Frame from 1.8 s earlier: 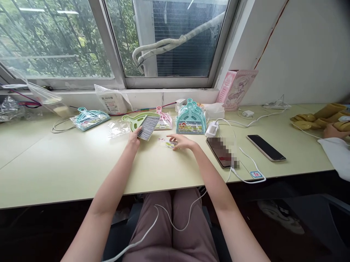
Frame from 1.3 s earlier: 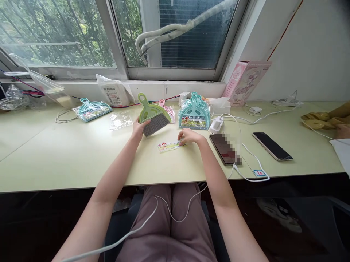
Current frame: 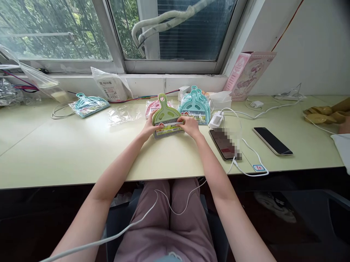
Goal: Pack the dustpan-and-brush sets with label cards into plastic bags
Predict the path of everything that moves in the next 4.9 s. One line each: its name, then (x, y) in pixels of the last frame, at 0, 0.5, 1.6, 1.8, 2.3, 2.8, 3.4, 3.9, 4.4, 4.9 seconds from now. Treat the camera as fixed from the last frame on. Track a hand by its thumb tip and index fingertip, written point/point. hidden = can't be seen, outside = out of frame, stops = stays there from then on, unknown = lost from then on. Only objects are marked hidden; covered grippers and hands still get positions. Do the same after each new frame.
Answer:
left hand: (165, 127)/(159, 109) (163, 125)/(158, 109) (163, 129)/(161, 116) (163, 129)/(162, 118) (163, 130)/(162, 114) (161, 130)/(161, 113) (161, 129)/(160, 110) (162, 130)/(160, 112) (161, 130)/(160, 111) (159, 129)/(160, 114)
right hand: (176, 124)/(177, 122) (177, 125)/(178, 117) (174, 127)/(176, 124) (174, 127)/(176, 124) (174, 127)/(174, 121) (173, 123)/(176, 119) (166, 128)/(170, 128) (173, 120)/(178, 116) unknown

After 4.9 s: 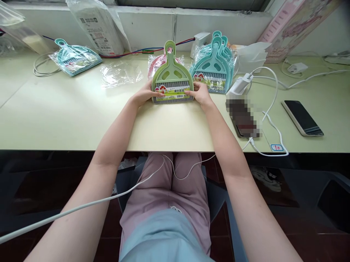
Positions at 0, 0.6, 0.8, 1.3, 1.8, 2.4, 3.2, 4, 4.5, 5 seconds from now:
green dustpan-and-brush set: (172, 79) (171, 80) (171, 83) (172, 81) (170, 69) (172, 69) (177, 72) (177, 73) (182, 75) (170, 84)
colorful printed label card: (172, 92) (172, 93) (172, 94) (172, 95) (173, 85) (177, 82) (181, 85) (181, 86) (185, 86) (176, 93)
clear plastic bag: (121, 74) (121, 74) (121, 74) (121, 74) (121, 74) (121, 74) (121, 74) (121, 74) (115, 88) (110, 87)
left hand: (163, 97)/(164, 78) (164, 98)/(165, 73) (164, 98)/(165, 75) (164, 98)/(166, 85) (164, 90)/(164, 78) (170, 88)/(167, 77) (173, 92)/(170, 79) (167, 83)/(168, 77) (121, 77)/(121, 82) (121, 87)/(124, 85)
right hand: (179, 93)/(183, 84) (181, 94)/(184, 86) (181, 95)/(185, 86) (183, 96)/(187, 87) (192, 75)/(189, 73) (182, 78)/(186, 87) (183, 81)/(184, 85) (182, 81)/(185, 85) (185, 80)/(189, 85) (177, 87)/(181, 88)

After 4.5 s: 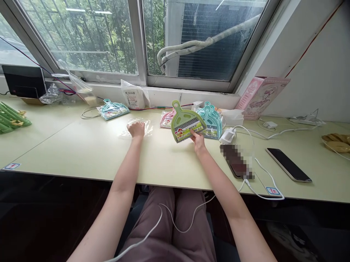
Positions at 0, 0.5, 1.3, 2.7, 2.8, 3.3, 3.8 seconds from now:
green dustpan-and-brush set: (186, 124) (178, 129) (174, 135) (174, 130) (176, 133) (174, 136) (176, 128)
colorful printed label card: (189, 132) (182, 136) (179, 137) (178, 135) (180, 138) (179, 139) (182, 133)
clear plastic bag: (137, 129) (133, 128) (147, 115) (151, 133) (148, 131) (153, 118) (165, 109)
left hand: (143, 123)/(142, 125) (141, 129)/(143, 127) (156, 117)/(157, 117) (163, 128)/(163, 129) (160, 126)/(160, 125) (162, 123)/(163, 122) (136, 117)/(136, 111)
right hand: (189, 128)/(192, 131) (183, 132)/(186, 133) (180, 136)/(181, 134) (180, 132)/(181, 132) (181, 134)/(183, 134) (180, 135)/(181, 135) (181, 130)/(183, 132)

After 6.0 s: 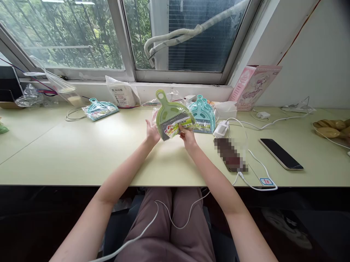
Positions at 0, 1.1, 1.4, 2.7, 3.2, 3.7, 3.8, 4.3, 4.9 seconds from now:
green dustpan-and-brush set: (173, 119) (175, 118) (178, 118) (175, 118) (186, 115) (161, 127) (163, 126) (177, 118) (176, 118)
colorful printed label card: (178, 126) (178, 127) (180, 127) (179, 127) (187, 124) (166, 135) (168, 133) (181, 127) (179, 127)
clear plastic bag: (172, 113) (174, 116) (177, 117) (175, 117) (186, 116) (161, 129) (163, 127) (177, 119) (176, 119)
left hand: (154, 115)/(166, 114) (169, 126)/(159, 115) (172, 127)/(160, 117) (171, 126)/(161, 116) (183, 138)/(180, 124) unknown
right hand: (176, 125)/(179, 127) (184, 123)/(182, 126) (189, 123)/(185, 126) (184, 122)/(186, 126) (189, 123)/(195, 126) (170, 130)/(176, 131) (169, 130)/(176, 131) (182, 125)/(189, 127) (182, 125)/(186, 125)

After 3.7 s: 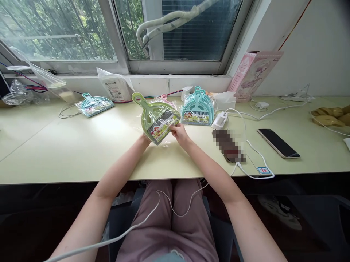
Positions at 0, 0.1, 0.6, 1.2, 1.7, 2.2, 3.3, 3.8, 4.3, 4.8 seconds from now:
green dustpan-and-brush set: (158, 121) (160, 119) (174, 110) (173, 111) (174, 112) (175, 112) (162, 112) (164, 115) (168, 113) (167, 116)
colorful printed label card: (164, 128) (166, 126) (178, 119) (177, 120) (178, 120) (177, 121) (165, 117) (166, 122) (171, 121) (169, 123)
clear plastic bag: (158, 122) (160, 120) (174, 112) (173, 111) (174, 113) (175, 113) (161, 116) (164, 117) (168, 115) (167, 117)
right hand: (167, 123)/(173, 124) (167, 123)/(173, 124) (180, 118)/(186, 120) (180, 118)/(184, 118) (180, 117)/(184, 118) (180, 118)/(183, 119) (190, 119)/(187, 108) (183, 114)/(183, 116) (187, 114)/(186, 116) (181, 118)/(181, 120)

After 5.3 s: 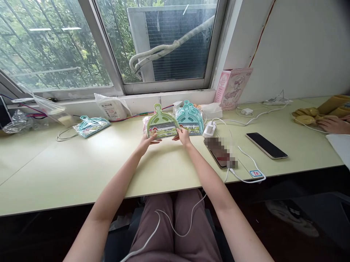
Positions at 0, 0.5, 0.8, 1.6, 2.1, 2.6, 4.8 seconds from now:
left hand: (158, 134)/(158, 131) (152, 129)/(152, 131) (152, 128)/(149, 128) (158, 136)/(144, 124) (149, 132)/(146, 123) (149, 132)/(151, 136) (81, 141)/(79, 138)
right hand: (175, 127)/(175, 130) (168, 132)/(170, 130) (166, 133)/(172, 133) (165, 138)/(171, 130) (168, 132)/(171, 132) (169, 131)/(170, 134) unknown

